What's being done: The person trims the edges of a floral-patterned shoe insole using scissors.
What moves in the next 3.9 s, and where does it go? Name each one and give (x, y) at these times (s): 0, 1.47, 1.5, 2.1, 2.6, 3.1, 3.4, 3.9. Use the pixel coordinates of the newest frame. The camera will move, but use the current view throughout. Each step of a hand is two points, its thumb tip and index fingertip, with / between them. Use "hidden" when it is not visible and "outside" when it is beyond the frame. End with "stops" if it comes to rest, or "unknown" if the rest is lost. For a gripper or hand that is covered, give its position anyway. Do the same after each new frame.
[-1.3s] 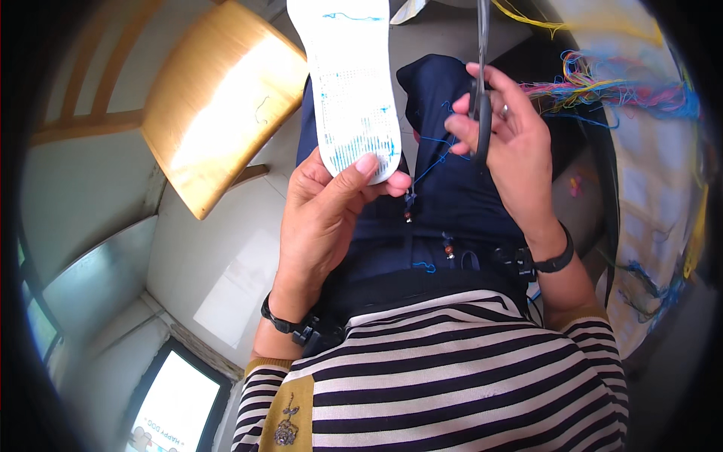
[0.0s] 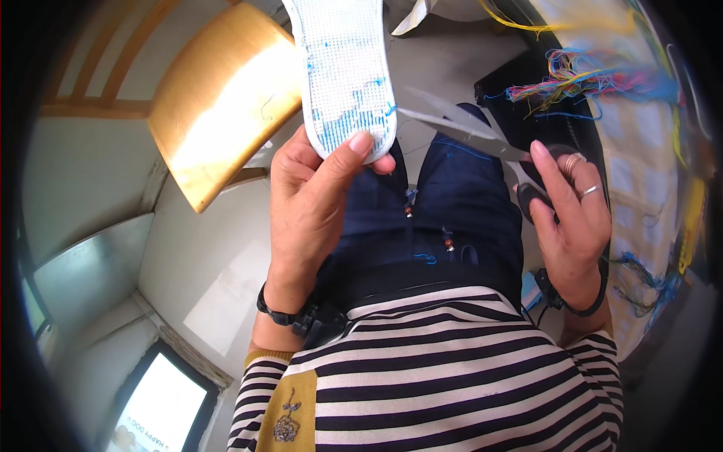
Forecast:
floral embroidered insole: (341, 34) (373, 49) (369, 49) (355, 43) (364, 48) (377, 54) (362, 48) (361, 48)
black-handled scissors: (503, 149) (513, 153) (513, 153) (516, 140) (508, 143) (507, 145) (487, 145) (503, 143)
left hand: (361, 139)/(368, 111) (376, 141)/(380, 123) (373, 140)/(379, 121) (354, 140)/(365, 116) (364, 143)/(370, 118) (367, 148)/(374, 125) (348, 142)/(365, 116) (350, 146)/(361, 116)
right hand: (541, 199)/(537, 150) (575, 187)/(543, 142) (572, 188)/(541, 143) (562, 189)/(546, 138) (564, 179)/(545, 136) (575, 179)/(543, 133) (532, 190)/(513, 138) (555, 189)/(532, 135)

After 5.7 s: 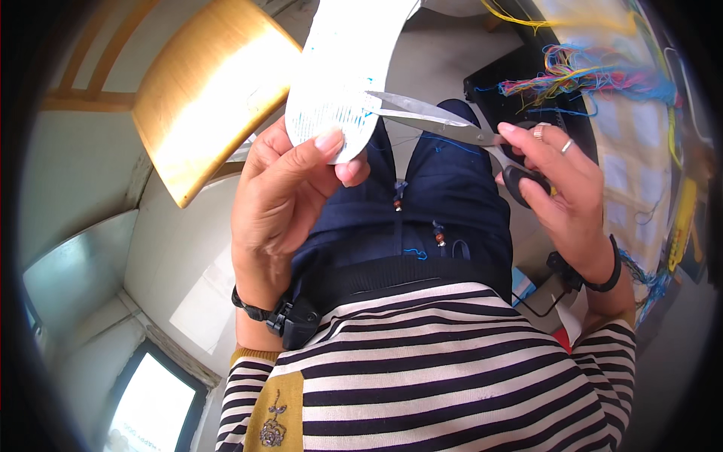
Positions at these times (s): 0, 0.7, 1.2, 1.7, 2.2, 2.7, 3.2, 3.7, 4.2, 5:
floral embroidered insole: (352, 40) (357, 39) (361, 39) (359, 37) (350, 32) (345, 33) (343, 33) (351, 38) (339, 33) (347, 32)
black-handled scissors: (480, 137) (496, 134) (498, 130) (470, 131) (502, 134) (531, 84) (499, 133) (500, 133) (480, 132) (490, 130)
left hand: (329, 134)/(350, 111) (331, 135)/(353, 109) (341, 136)/(356, 107) (336, 137)/(355, 109) (334, 128)/(348, 101) (336, 132)/(348, 102) (340, 132)/(347, 102) (349, 133)/(353, 110) (329, 127)/(343, 102) (340, 128)/(352, 105)
right hand: (527, 174)/(506, 127) (547, 180)/(525, 126) (556, 172)/(531, 121) (521, 178)/(499, 132) (551, 177)/(535, 126) (569, 148)/(558, 90) (568, 180)/(543, 125) (572, 173)/(543, 123) (534, 175)/(513, 124) (545, 173)/(524, 121)

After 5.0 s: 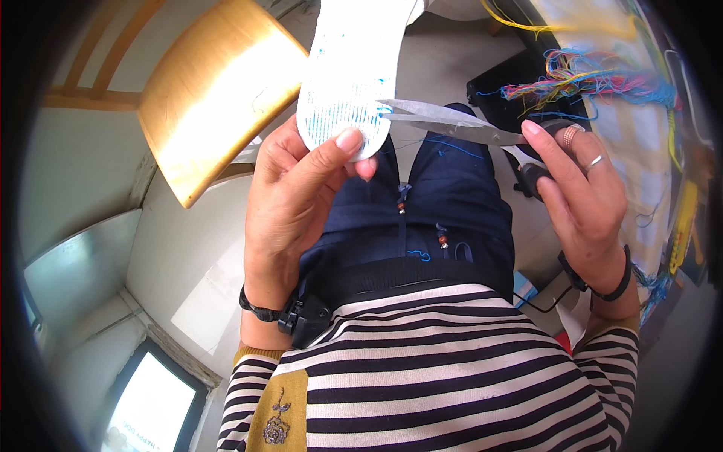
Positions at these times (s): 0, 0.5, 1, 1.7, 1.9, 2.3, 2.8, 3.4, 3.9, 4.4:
floral embroidered insole: (358, 36) (339, 33) (345, 34) (346, 35) (350, 35) (362, 35) (350, 34) (359, 35) (358, 37) (343, 29)
black-handled scissors: (497, 136) (493, 123) (508, 134) (513, 132) (514, 132) (521, 129) (498, 131) (516, 130) (483, 132) (497, 134)
right hand: (551, 178)/(531, 128) (525, 167)/(516, 116) (569, 175)/(551, 125) (576, 175)/(551, 122) (578, 175)/(553, 122) (594, 165)/(564, 114) (560, 172)/(535, 123) (587, 175)/(557, 124) (539, 177)/(517, 122) (553, 179)/(533, 129)

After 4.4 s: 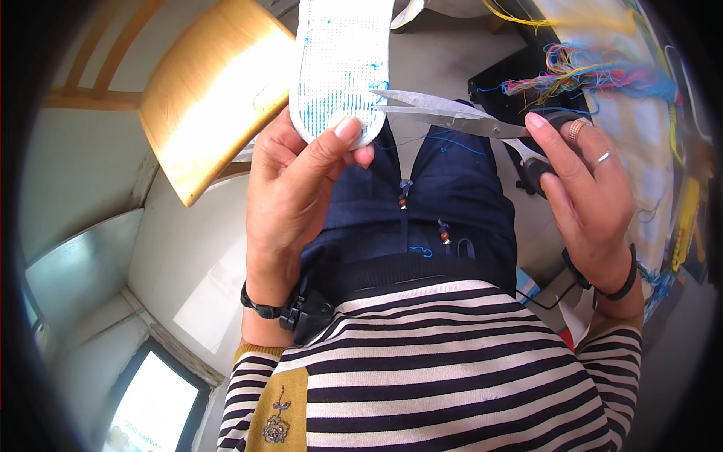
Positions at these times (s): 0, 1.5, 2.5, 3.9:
right hand: (555, 174)/(534, 123) (538, 181)/(520, 126) (562, 174)/(540, 122) (558, 167)/(541, 120)

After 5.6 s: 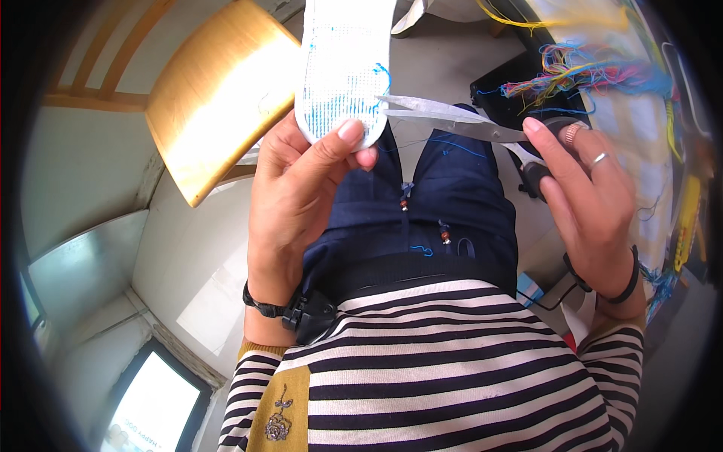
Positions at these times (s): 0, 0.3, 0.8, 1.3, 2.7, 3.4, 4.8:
floral embroidered insole: (347, 27) (335, 27) (351, 30) (518, 89) (412, 33) (398, 23) (330, 22)
black-handled scissors: (497, 133) (494, 130) (505, 133) (563, 150) (537, 84) (469, 117) (451, 110)
left hand: (347, 124)/(361, 101) (334, 123)/(349, 97) (348, 130)/(359, 104) (346, 134)/(369, 102) (352, 115)/(357, 98) (339, 98)/(359, 90) (331, 100)/(340, 102)
right hand: (567, 176)/(538, 124) (542, 179)/(526, 126) (572, 178)/(546, 125) (587, 108)/(564, 97) (517, 123)/(527, 86) (518, 169)/(490, 109) (510, 153)/(479, 104)

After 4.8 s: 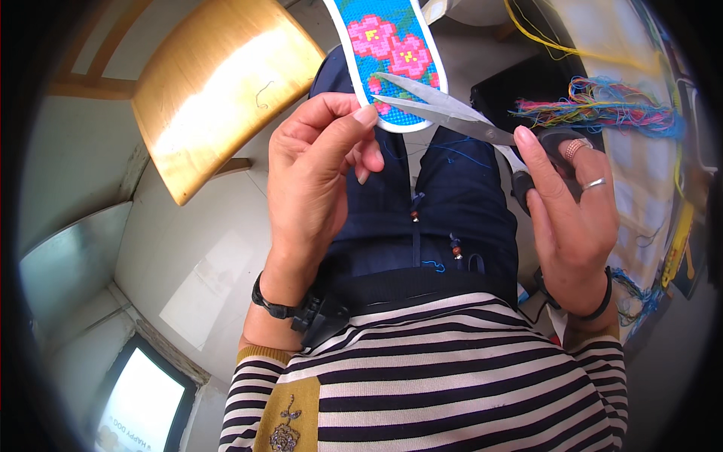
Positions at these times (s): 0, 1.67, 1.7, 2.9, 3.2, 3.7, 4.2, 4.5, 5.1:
floral embroidered insole: (373, 14) (373, 9) (373, 9) (360, 13) (357, 28) (375, 26) (376, 41) (392, 52) (400, 15)
black-handled scissors: (490, 133) (487, 138) (488, 138) (461, 142) (451, 147) (473, 141) (456, 172) (451, 171) (490, 147)
left hand: (365, 107)/(372, 109) (362, 111)/(367, 110) (362, 111)/(368, 111) (354, 111)/(356, 118) (352, 109)/(357, 116) (364, 115)/(361, 126) (356, 107)/(359, 117) (355, 110)/(363, 118) (362, 107)/(367, 118)
right hand: (540, 183)/(527, 136) (531, 195)/(517, 143) (532, 194)/(518, 143) (501, 187)/(490, 144) (482, 200)/(474, 150) (524, 176)/(506, 143) (480, 216)/(464, 170) (483, 223)/(459, 180) (531, 198)/(524, 150)

